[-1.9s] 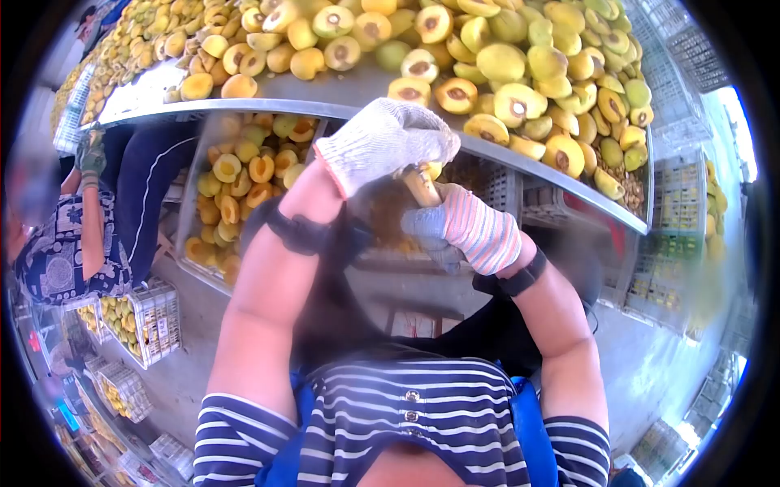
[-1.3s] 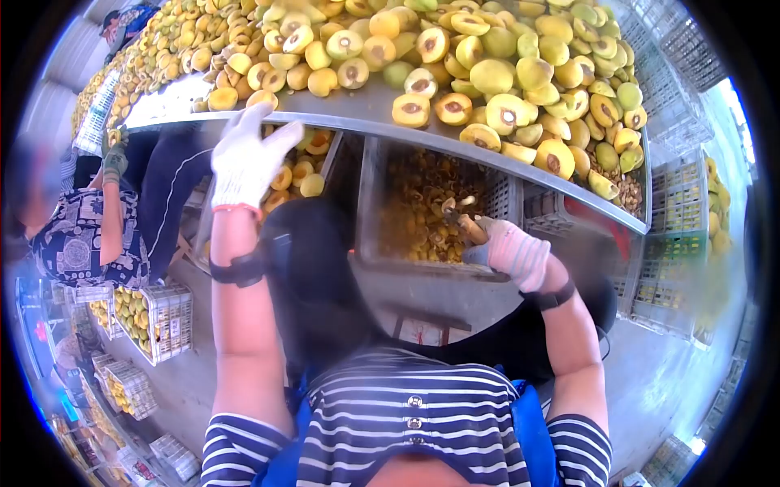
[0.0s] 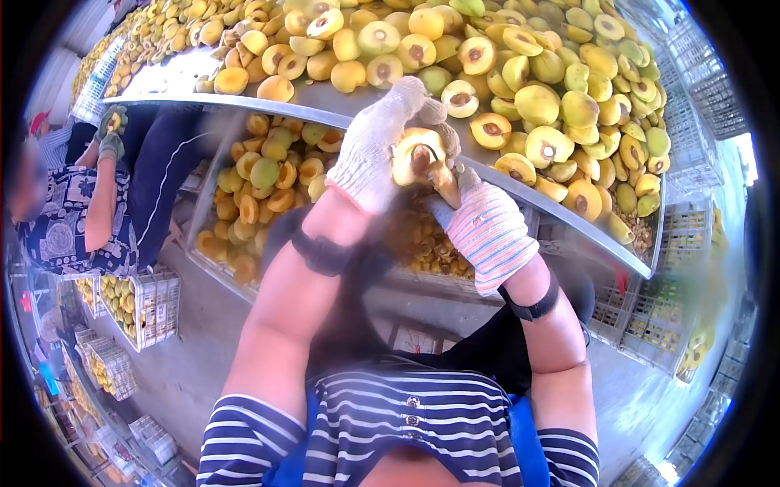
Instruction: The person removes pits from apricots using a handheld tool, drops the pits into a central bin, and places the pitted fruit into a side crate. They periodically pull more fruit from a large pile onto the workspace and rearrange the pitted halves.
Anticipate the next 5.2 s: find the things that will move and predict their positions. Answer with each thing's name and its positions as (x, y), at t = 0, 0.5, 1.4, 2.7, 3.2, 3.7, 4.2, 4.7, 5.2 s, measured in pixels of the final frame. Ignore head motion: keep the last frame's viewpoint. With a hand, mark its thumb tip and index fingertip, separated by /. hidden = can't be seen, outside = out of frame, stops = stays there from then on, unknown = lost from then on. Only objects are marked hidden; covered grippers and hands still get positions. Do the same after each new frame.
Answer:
wooden-handled pitting tool: (442, 181) (447, 187) (504, 246) (492, 147) (483, 167) (464, 183) (465, 197) (480, 225) (522, 249)
yellow apricot half: (418, 156) (429, 162) (393, 172) hidden hidden hidden hidden hidden hidden
pale green apricot half: (459, 99) (459, 99) (459, 99) (443, 125) (460, 133) (460, 144) (467, 160) (474, 176) hidden
orange-yellow apricot half: (490, 130) (490, 130) (490, 130) (490, 130) (490, 130) (490, 130) (490, 130) (490, 130) (499, 144)
left hand: (407, 82)/(434, 113) (433, 92)/(456, 117) (373, 98)/(417, 130) (424, 76)/(461, 88) (451, 89)/(463, 89) (470, 108)/(476, 118) (484, 123)/(485, 134) (488, 124)/(506, 158) (512, 133)/(491, 100)
right hand: (430, 206)/(451, 171) (433, 212)/(435, 191) (490, 286)/(489, 272) (474, 192)/(475, 154) (459, 199)/(471, 158) (441, 205)/(450, 179) (442, 230)/(440, 220) (469, 265)/(463, 254) (520, 266)/(517, 247)

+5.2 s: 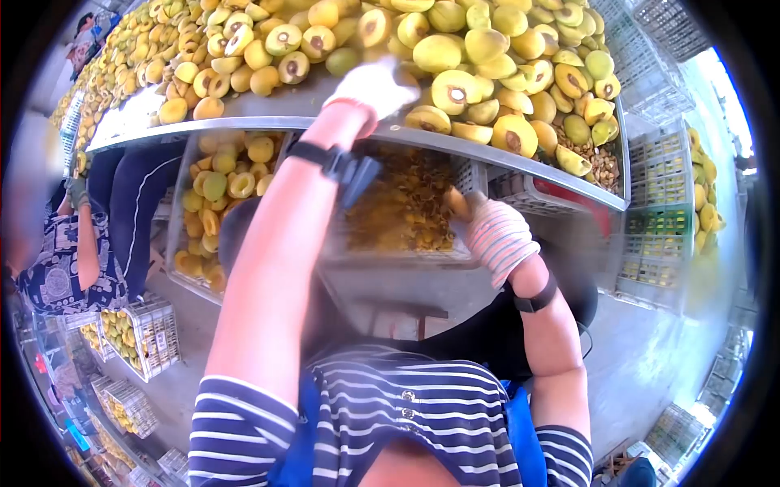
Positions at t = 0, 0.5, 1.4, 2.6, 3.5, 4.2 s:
wooden-handled pitting tool: (457, 202) (399, 142) (369, 138) (364, 160) (471, 157) (379, 122)
orange-yellow apricot half: (389, 98) (389, 110) (326, 110) (346, 125) hidden hidden
yellow apricot half: (428, 119) (428, 119) (428, 119) (428, 119) (428, 119) (337, 100)
left hand: (416, 88)/(394, 64) (383, 91)/(379, 79) (292, 65)/(334, 72) (333, 75)/(355, 92) (384, 104)/(351, 75) (293, 66)/(333, 63)
right hand: (458, 219)/(453, 201) (378, 177)/(385, 153) (372, 171)/(350, 158) (340, 185)/(339, 174) (440, 179)/(451, 171) (351, 147)/(359, 132)

